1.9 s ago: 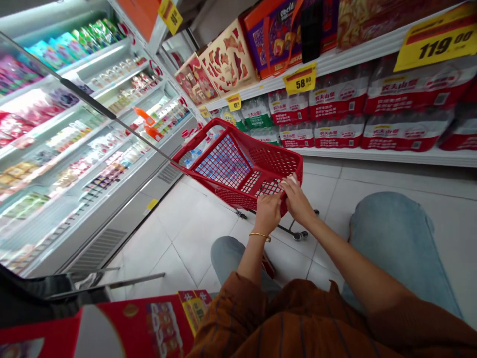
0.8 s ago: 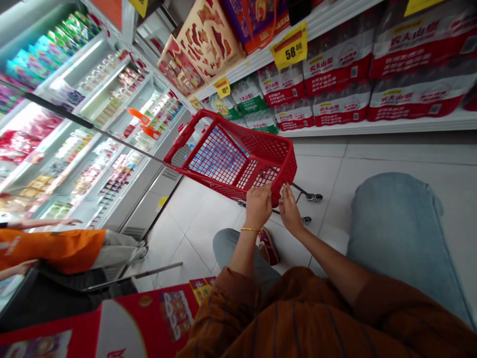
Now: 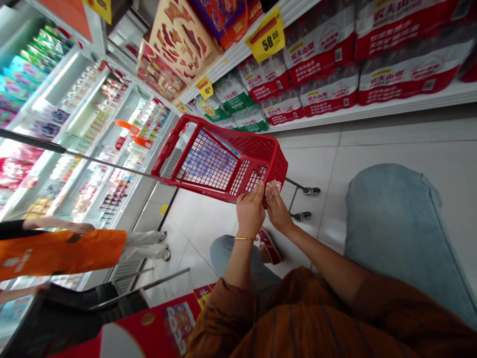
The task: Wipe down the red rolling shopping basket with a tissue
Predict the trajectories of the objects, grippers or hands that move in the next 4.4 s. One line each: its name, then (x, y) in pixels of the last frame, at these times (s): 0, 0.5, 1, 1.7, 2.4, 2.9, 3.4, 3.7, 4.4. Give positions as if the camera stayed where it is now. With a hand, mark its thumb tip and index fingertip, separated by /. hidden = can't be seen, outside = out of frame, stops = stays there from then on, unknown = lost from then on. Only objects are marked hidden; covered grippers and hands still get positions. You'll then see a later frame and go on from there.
red rolling shopping basket: (225, 163) (224, 164) (225, 163) (226, 161) (219, 164) (218, 168) (220, 163) (224, 159) (234, 151)
crumpled white tissue: (274, 186) (278, 191) (281, 185) (282, 177) (282, 185) (276, 187) (267, 186) (270, 187) (274, 188)
left hand: (259, 199)/(264, 183) (260, 198)/(265, 183) (265, 189)/(265, 174) (267, 183)/(265, 175) (266, 192)/(267, 182) (260, 200)/(264, 191) (256, 202)/(263, 194) stops
right hand: (269, 203)/(269, 189) (275, 205)/(274, 193) (274, 199)/(275, 184) (272, 193)/(272, 177) (277, 200)/(277, 186) (276, 204)/(270, 190) (271, 200)/(257, 191) (275, 200)/(261, 191) (276, 202)/(264, 189)

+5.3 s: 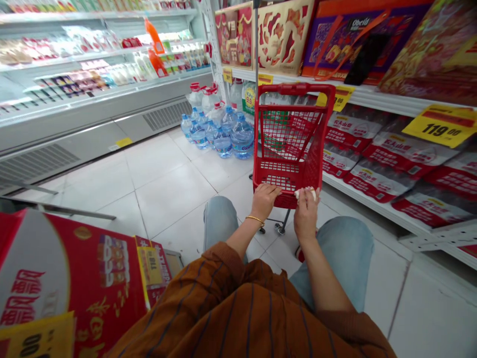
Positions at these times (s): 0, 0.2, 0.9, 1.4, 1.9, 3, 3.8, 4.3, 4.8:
crumpled white tissue: (306, 194) (306, 193) (304, 191) (305, 192) (301, 189) (301, 189) (302, 192) (298, 198) (293, 200)
left hand: (282, 193)/(282, 190) (282, 193)/(282, 190) (283, 193)/(283, 190) (282, 194)/(283, 190) (281, 194)/(282, 191) (281, 193)/(281, 190) (283, 196)/(291, 187) (285, 198)/(293, 187) (283, 195)/(289, 186)
right hand: (298, 202)/(298, 188) (300, 201)/(299, 188) (299, 199)/(295, 187) (300, 200)/(295, 187) (292, 199)/(286, 188) (294, 198)/(288, 187) (292, 200)/(298, 185) (284, 204)/(292, 194) (283, 208)/(289, 199)

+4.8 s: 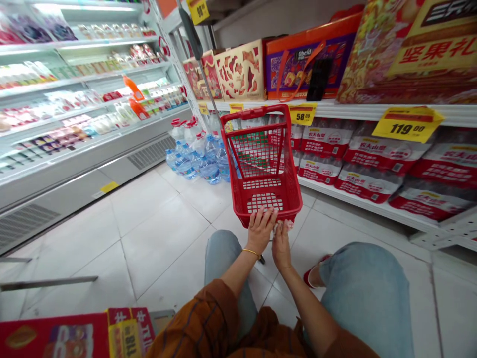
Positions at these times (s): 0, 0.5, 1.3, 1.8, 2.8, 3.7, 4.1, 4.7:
crumpled white tissue: (285, 225) (288, 214) (285, 222) (286, 218) (287, 223) (285, 225) (286, 222) (300, 216)
left hand: (272, 223)/(276, 212) (271, 222)/(276, 212) (271, 221)/(276, 210) (271, 221)/(276, 209) (271, 224)/(273, 214) (272, 226)/(277, 216) (270, 226)/(276, 217) (281, 227)/(289, 220)
right hand: (277, 236)/(279, 225) (276, 226)/(279, 215) (277, 235)/(278, 224) (276, 227)/(277, 215) (278, 233)/(280, 223) (277, 235)/(279, 225) (276, 230)/(278, 219) (289, 225)/(297, 213)

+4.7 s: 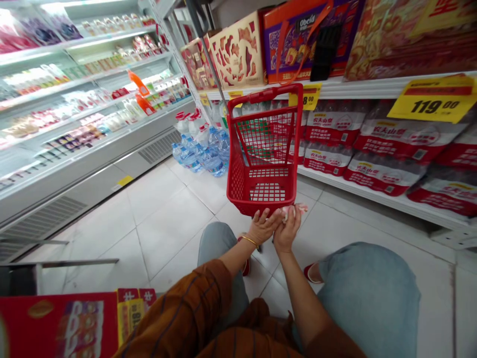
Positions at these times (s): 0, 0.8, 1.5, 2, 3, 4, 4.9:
crumpled white tissue: (294, 211) (287, 214) (287, 213) (286, 211) (281, 205) (269, 215) (270, 208)
left hand: (276, 221)/(283, 214) (279, 213)/(286, 204) (284, 209)/(282, 197) (282, 208)/(281, 196) (272, 210)/(272, 200) (256, 218)/(257, 210) (262, 215)/(269, 203)
right hand: (283, 219)/(291, 207) (283, 219)/(290, 207) (285, 217)/(288, 204) (286, 215)/(288, 203) (282, 210)/(283, 194) (269, 220)/(270, 206) (270, 215)/(269, 201)

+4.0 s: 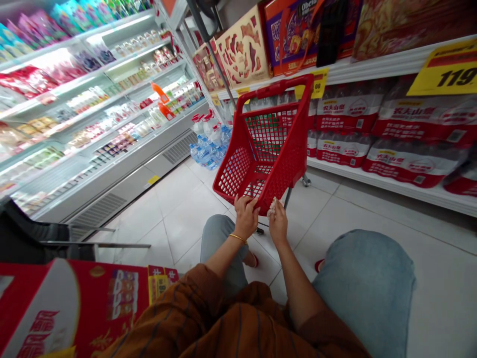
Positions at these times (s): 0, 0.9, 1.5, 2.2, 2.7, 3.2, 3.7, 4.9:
crumpled white tissue: (273, 207) (273, 200) (273, 205) (260, 204) (254, 201) (254, 203) (257, 206) (251, 198)
left hand: (258, 208)/(258, 200) (262, 205)/(269, 194) (258, 205)/(266, 191) (242, 207)/(252, 195) (239, 209)/(248, 198) (247, 212)/(252, 202) (248, 213)/(253, 204) (240, 214)/(246, 206)
right hand: (273, 212)/(274, 198) (273, 207)/(271, 193) (276, 208)/(277, 197) (260, 211)/(258, 197) (253, 210)/(252, 196) (248, 213)/(249, 200) (255, 214)/(256, 201) (248, 209)/(247, 194)

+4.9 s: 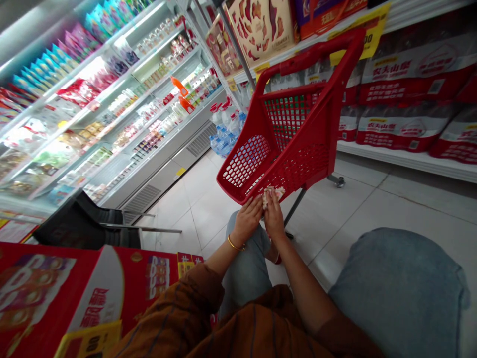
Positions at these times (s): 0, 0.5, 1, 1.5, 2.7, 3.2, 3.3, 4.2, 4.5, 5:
red rolling shopping basket: (288, 134) (288, 134) (285, 132) (283, 132) (273, 142) (273, 145) (273, 145) (277, 147) stops
crumpled white tissue: (272, 195) (275, 200) (277, 190) (276, 185) (275, 176) (281, 172) (279, 174) (276, 168) (271, 174) (261, 181)
left hand: (259, 212)/(265, 204) (260, 211)/(267, 201) (263, 202)/(265, 188) (265, 194)/(259, 180) (263, 198)/(263, 185) (261, 199)/(262, 186) (260, 199)/(262, 187) (253, 201)/(257, 190) (250, 200)/(255, 190) (249, 200)/(254, 190)
right hand: (268, 206)/(267, 191) (274, 209)/(272, 194) (268, 202)/(268, 188) (269, 197)/(270, 183) (271, 193)/(262, 182) (278, 182)/(270, 172) (277, 182)/(268, 172) (282, 180)/(266, 174) (275, 183)/(262, 177) (266, 191)/(253, 185)

